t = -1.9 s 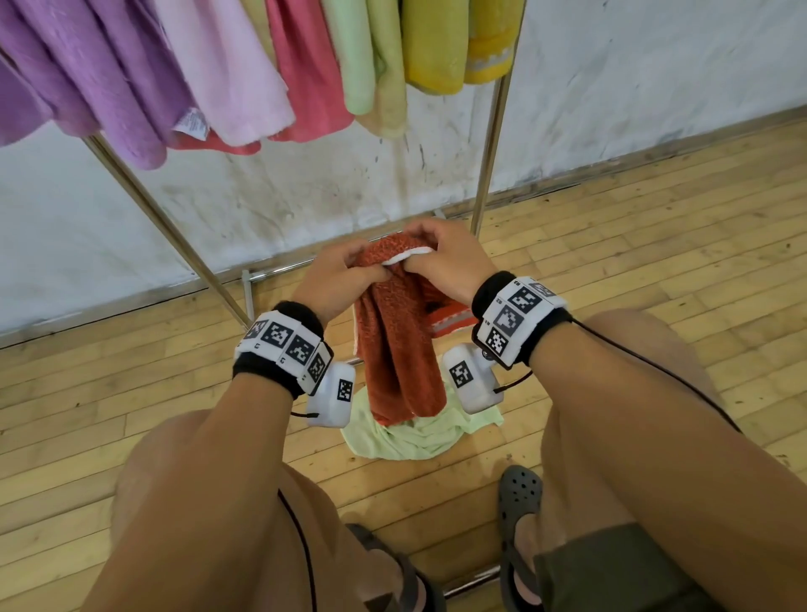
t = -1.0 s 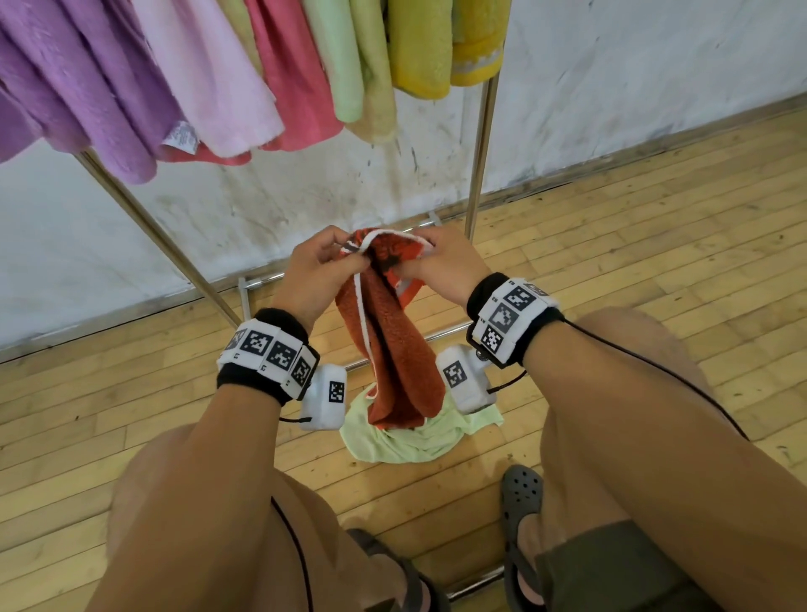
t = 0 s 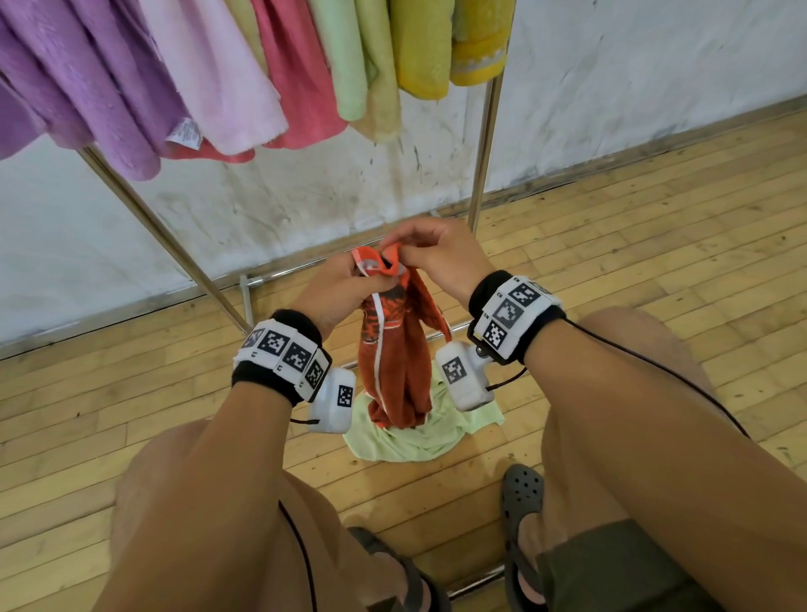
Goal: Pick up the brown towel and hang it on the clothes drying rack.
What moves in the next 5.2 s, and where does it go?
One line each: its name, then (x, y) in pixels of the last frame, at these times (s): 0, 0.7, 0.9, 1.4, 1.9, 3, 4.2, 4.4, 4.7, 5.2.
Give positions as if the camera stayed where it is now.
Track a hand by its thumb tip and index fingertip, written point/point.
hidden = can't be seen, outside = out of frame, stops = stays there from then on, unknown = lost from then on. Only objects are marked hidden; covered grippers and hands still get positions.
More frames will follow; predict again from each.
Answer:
brown towel: (396, 341) (397, 341) (393, 339) (397, 338) (403, 357) (368, 277) outside (379, 2) outside outside
left hand: (400, 281)/(400, 270) (403, 279)/(404, 268) (392, 264)/(392, 258) (392, 269)/(393, 269) (376, 285)/(382, 255) (335, 125)/(329, 126) outside outside unknown
right hand: (393, 254)/(386, 245) (395, 256)/(387, 247) (400, 260)/(395, 245) (403, 258)/(406, 259) (373, 297)/(382, 286) (371, 88)/(358, 75) unknown

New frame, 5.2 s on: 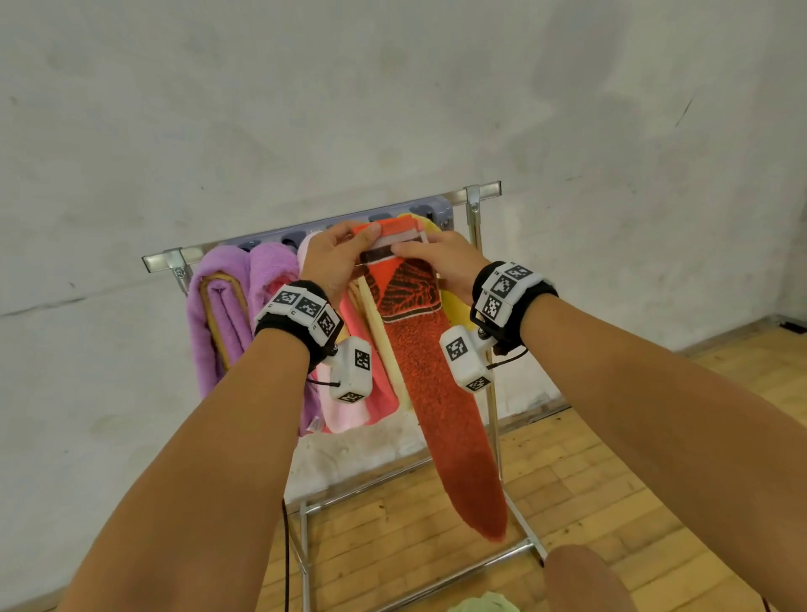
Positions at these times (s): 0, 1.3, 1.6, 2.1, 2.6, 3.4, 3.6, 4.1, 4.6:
brown towel: (435, 376) (480, 332) (489, 331) (491, 313) (483, 331) (486, 318) (498, 305) (469, 281) (465, 301)
left hand: (378, 228)/(376, 232) (440, 225)/(441, 222) (462, 245)/(464, 227) (451, 255)/(458, 249) (455, 229)/(444, 231) (477, 232)/(471, 208) (467, 226)/(466, 215) (437, 205)/(431, 193) (444, 232)/(442, 224)
right hand: (394, 249)/(393, 244) (462, 245)/(461, 250) (469, 233)/(469, 240) (475, 231)/(485, 230) (471, 253)/(477, 242) (494, 232)/(490, 221) (485, 228)/(483, 215) (484, 201)/(470, 187) (465, 227)/(447, 214)

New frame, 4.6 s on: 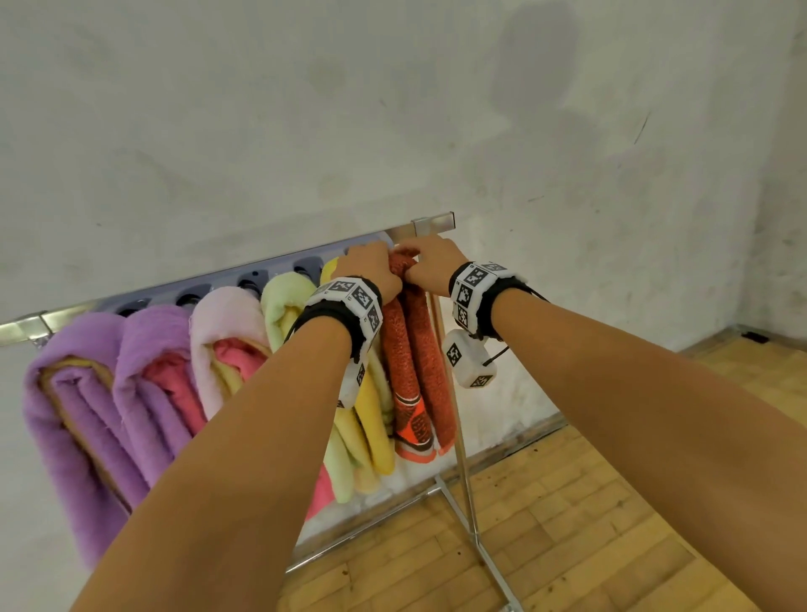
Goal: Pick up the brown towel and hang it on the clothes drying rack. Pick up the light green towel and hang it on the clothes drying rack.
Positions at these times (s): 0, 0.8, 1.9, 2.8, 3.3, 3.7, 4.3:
brown towel: (416, 360) (419, 364) (414, 343) (443, 383) stops
left hand: (385, 279)/(384, 269) (389, 291)/(399, 282) (384, 269)/(384, 266) (327, 407)/(342, 392) (384, 535)/(394, 525) outside outside
right hand: (410, 274)/(389, 258) (408, 292)/(402, 276) (407, 278)/(400, 261) (361, 399)/(354, 375) (394, 538)/(401, 530) outside outside

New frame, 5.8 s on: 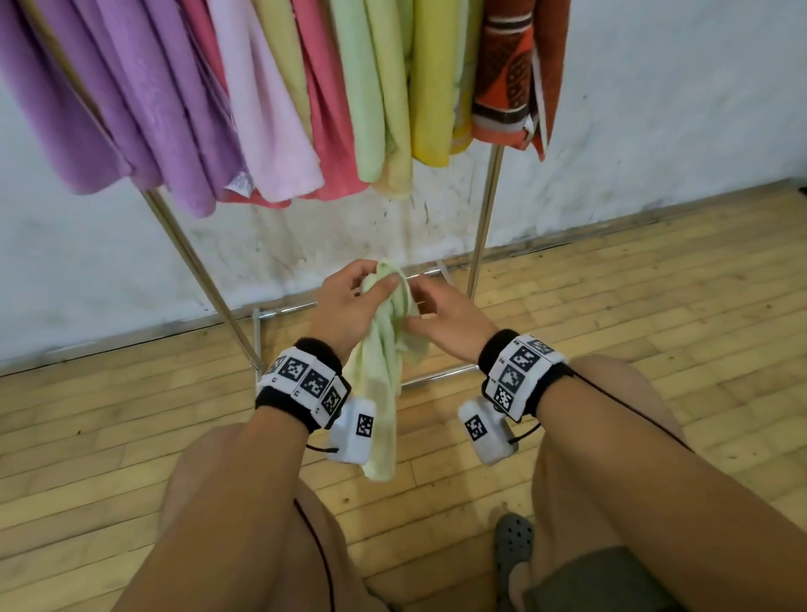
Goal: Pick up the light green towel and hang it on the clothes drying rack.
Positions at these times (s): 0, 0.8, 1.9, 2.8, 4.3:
light green towel: (380, 366) (403, 373) (426, 379) stops
left hand: (397, 278)/(394, 277) (404, 290)/(405, 283) (417, 310)/(414, 304) (422, 314)/(423, 292) (384, 289)/(400, 284)
right hand: (397, 319)/(393, 292) (407, 298)/(407, 283) (423, 289)/(414, 276) (421, 304)/(421, 305) (432, 284)/(426, 283)

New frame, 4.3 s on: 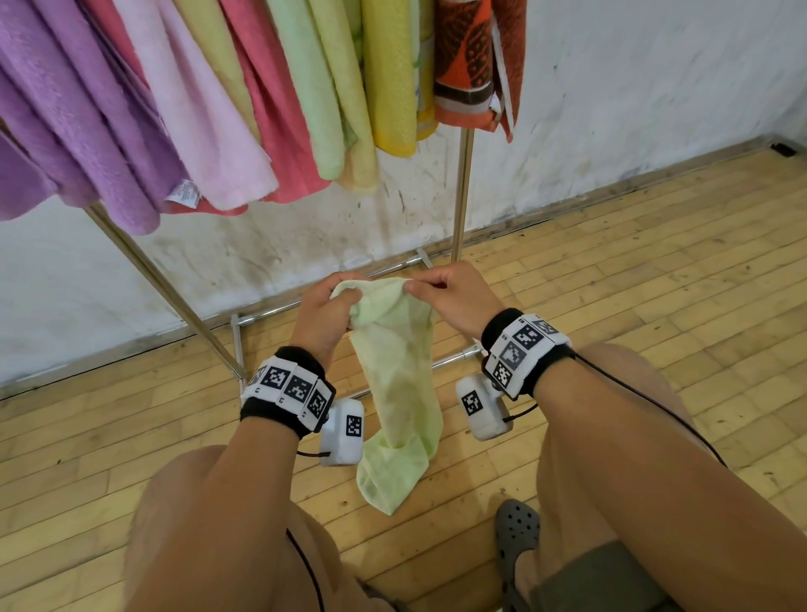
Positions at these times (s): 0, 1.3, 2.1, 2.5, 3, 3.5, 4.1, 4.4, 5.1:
light green towel: (400, 389) (394, 380) (409, 145) (378, 50) (383, 75) outside outside outside outside
left hand: (356, 294)/(373, 287) (399, 255)/(398, 258) outside outside outside outside unknown
right hand: (407, 284)/(401, 283) (401, 254)/(392, 252) outside outside outside outside outside unknown

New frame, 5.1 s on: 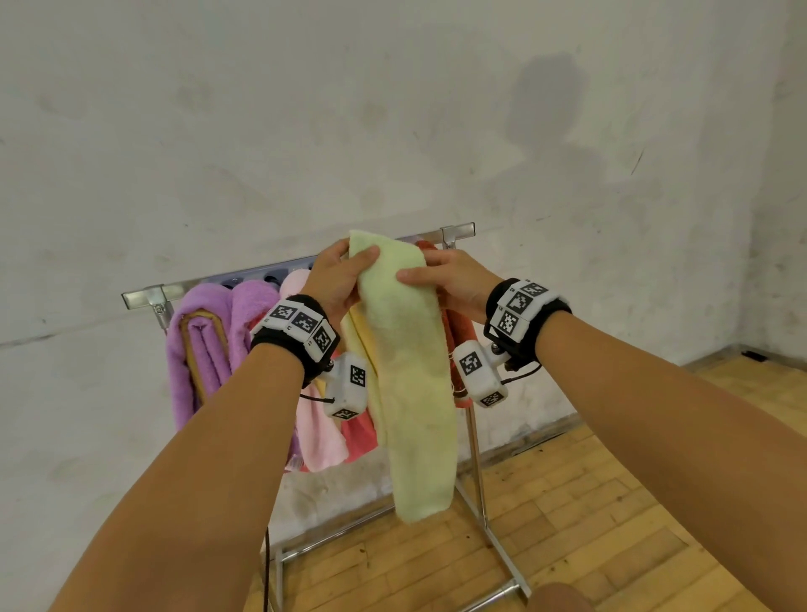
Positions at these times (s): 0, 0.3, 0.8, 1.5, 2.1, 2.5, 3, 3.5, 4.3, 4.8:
light green towel: (412, 372) (432, 368) (437, 381) (445, 376) (430, 352) (451, 364) (434, 323) (429, 317) (430, 327) (433, 332)
left hand: (376, 244)/(375, 241) (400, 263)/(399, 257) (397, 261)/(385, 253) (407, 274)/(405, 257) (399, 276)/(396, 261) (389, 278)/(397, 272) (416, 235)/(413, 232) (402, 235)/(410, 220) (410, 255)/(410, 247) (412, 265)/(407, 247)
right hand: (399, 274)/(393, 266) (413, 244)/(411, 237) (410, 260)/(416, 247) (409, 258)/(422, 242) (404, 271)/(412, 257) (414, 262)/(427, 241) (430, 249)/(438, 237) (472, 228)/(456, 220) (433, 286)/(431, 251) (423, 267)/(430, 242)

